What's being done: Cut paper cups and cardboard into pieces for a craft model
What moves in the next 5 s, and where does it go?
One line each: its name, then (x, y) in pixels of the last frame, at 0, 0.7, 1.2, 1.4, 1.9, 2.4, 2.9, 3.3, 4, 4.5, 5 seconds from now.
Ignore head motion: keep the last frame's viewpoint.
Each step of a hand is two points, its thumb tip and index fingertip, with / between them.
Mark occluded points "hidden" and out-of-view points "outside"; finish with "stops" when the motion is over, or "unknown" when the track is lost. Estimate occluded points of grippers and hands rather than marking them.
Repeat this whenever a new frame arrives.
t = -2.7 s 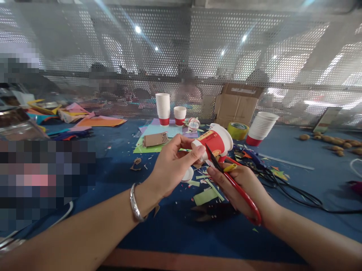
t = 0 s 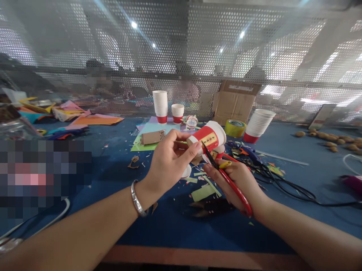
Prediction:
red and white paper cup body: (210, 137) (213, 143) (213, 140) (213, 140) (213, 141) (212, 142) (214, 142) stops
left hand: (203, 146)/(192, 140) (204, 147)/(196, 143) (201, 141)/(195, 141) (200, 137)/(197, 144) (203, 146)/(196, 144) (202, 144)/(196, 143) (207, 149)/(198, 143) (208, 153)/(199, 146) (203, 144)/(195, 146) (206, 149)/(199, 145) (206, 155)/(198, 146)
right hand: (202, 166)/(217, 181) (202, 165)/(221, 186) (201, 163)/(218, 180) (201, 164)/(220, 180) (203, 165)/(217, 183) (202, 165)/(221, 186) (203, 164)/(218, 186) (203, 165)/(223, 191) (202, 166)/(222, 185) (203, 167)/(223, 188) (203, 169)/(220, 186)

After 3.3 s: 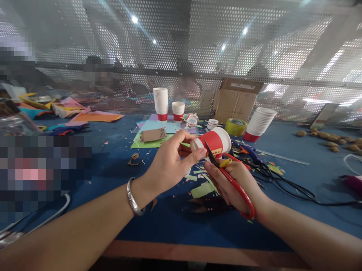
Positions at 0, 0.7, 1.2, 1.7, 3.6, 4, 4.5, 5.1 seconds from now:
red and yellow handled scissors: (223, 171) (223, 171) (224, 172) (224, 172) (223, 172) (223, 171) (222, 168) (233, 160)
red and white paper cup body: (216, 142) (216, 138) (217, 139) (216, 139) (214, 141) (213, 138) (212, 139) (210, 147)
white paper cup base with red edge: (197, 148) (197, 145) (197, 146) (197, 146) (198, 151) (198, 150) (198, 152) (193, 139)
left hand: (208, 151)/(199, 144) (203, 142)/(195, 144) (206, 147)/(199, 143) (206, 153)/(198, 144) (208, 158)/(201, 151) (208, 160)/(201, 151) (209, 160)/(203, 149) (185, 134)/(189, 126)
right hand: (203, 163)/(222, 189) (202, 163)/(221, 183) (203, 165)/(222, 186) (203, 167)/(220, 184) (200, 168)/(222, 190) (200, 166)/(219, 183) (201, 166)/(212, 176) (212, 159)/(225, 165)

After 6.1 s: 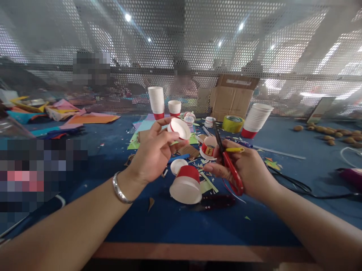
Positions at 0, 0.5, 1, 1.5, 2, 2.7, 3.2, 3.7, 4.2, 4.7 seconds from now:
red and yellow handled scissors: (227, 157) (213, 174) (254, 129) (236, 131) (233, 134) (229, 139) (230, 141) (231, 143) (237, 137) (234, 136)
red and white paper cup body: (187, 184) (190, 180) (225, 131) (218, 125) (214, 127) (212, 129) (213, 134) (214, 138) stops
white paper cup base with red edge: (179, 130) (168, 123) (169, 124) (173, 126) (185, 130) (193, 124) (196, 129) (197, 132) (196, 131) (190, 129)
left hand: (179, 134)/(176, 122) (170, 125)/(164, 117) (170, 125)/(165, 118) (176, 127)/(167, 118) (187, 129)/(180, 124) (201, 126)/(193, 119) (202, 130)/(194, 123) (203, 134)/(196, 128) (202, 134)/(195, 127) (198, 131)/(189, 125)
right hand: (203, 169)/(215, 160) (198, 182)/(202, 173) (235, 132)/(241, 133) (229, 130)/(232, 130) (228, 133)/(229, 131) (223, 139)/(223, 136) unknown

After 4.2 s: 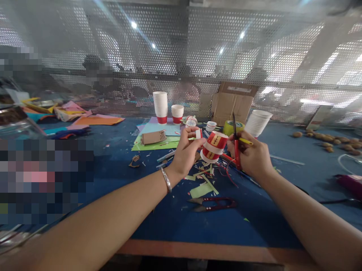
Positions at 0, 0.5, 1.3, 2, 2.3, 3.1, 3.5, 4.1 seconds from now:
red and yellow handled scissors: (237, 142) (234, 140) (226, 151) (221, 161) (218, 179) (222, 185) stops
red and white paper cup body: (216, 143) (214, 143) (209, 149) (210, 148) (210, 148) (215, 153) (210, 154) (207, 153)
white paper cup base with red edge: (199, 135) (194, 133) (186, 129) (174, 123) (179, 125) (187, 127) stops
left hand: (205, 138)/(198, 130) (200, 134)/(192, 129) (193, 129)/(184, 126) (175, 118)/(170, 119) (181, 120)/(177, 122) (191, 125)/(185, 125) stops
right hand: (228, 143)/(230, 141) (225, 141)/(226, 138) (219, 151)/(217, 147) (219, 161)/(212, 153) (221, 180)/(211, 171) (218, 147)/(222, 154) (213, 148)/(216, 144) (217, 150)/(216, 149)

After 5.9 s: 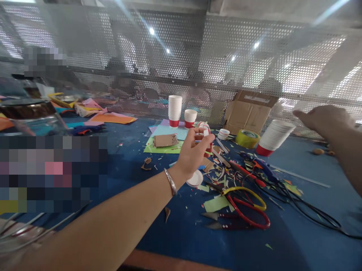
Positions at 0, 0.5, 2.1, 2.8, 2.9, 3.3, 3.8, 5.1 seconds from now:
red and yellow handled scissors: (238, 200) (238, 200) (238, 200) (238, 198) (238, 199) (249, 175) hidden (256, 177)
white paper cup base with red edge: (206, 133) (207, 134) (210, 142) (208, 146) (208, 146) (209, 147) (218, 152) (234, 167)
left hand: (215, 134)/(207, 133) (215, 134)/(208, 132) (220, 145)/(210, 137) (217, 147)/(208, 141) (217, 148)/(208, 140) (210, 148)/(208, 137) (221, 156)/(218, 142) (235, 175)/(232, 155)
right hand: (288, 112)/(302, 120) (270, 127)/(275, 123) unknown

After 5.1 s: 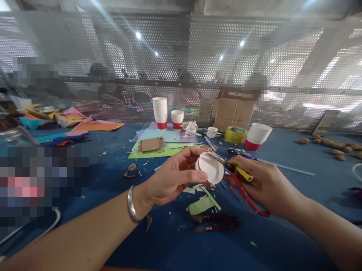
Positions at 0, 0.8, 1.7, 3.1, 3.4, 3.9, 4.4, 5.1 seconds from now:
red and yellow handled scissors: (238, 175) (238, 174) (236, 180) (238, 186) (237, 185) (237, 184) (242, 179) (240, 178)
white paper cup base with red edge: (210, 168) (209, 165) (209, 174) (209, 185) (210, 185) (208, 185) (210, 179) (215, 179)
left hand: (210, 176)/(209, 156) (204, 165)/(202, 156) (201, 169)/(205, 164) (201, 172)/(210, 172) (199, 171)/(213, 170) (200, 169)/(213, 172) (205, 163)/(219, 173) (216, 191)/(222, 162)
right hand: (228, 177)/(226, 171) (228, 175)/(229, 173) (240, 175)/(229, 173) (238, 181)/(226, 176) (241, 181)/(227, 177) (239, 181)/(229, 181) (228, 174)/(235, 178) (219, 178)/(231, 182)

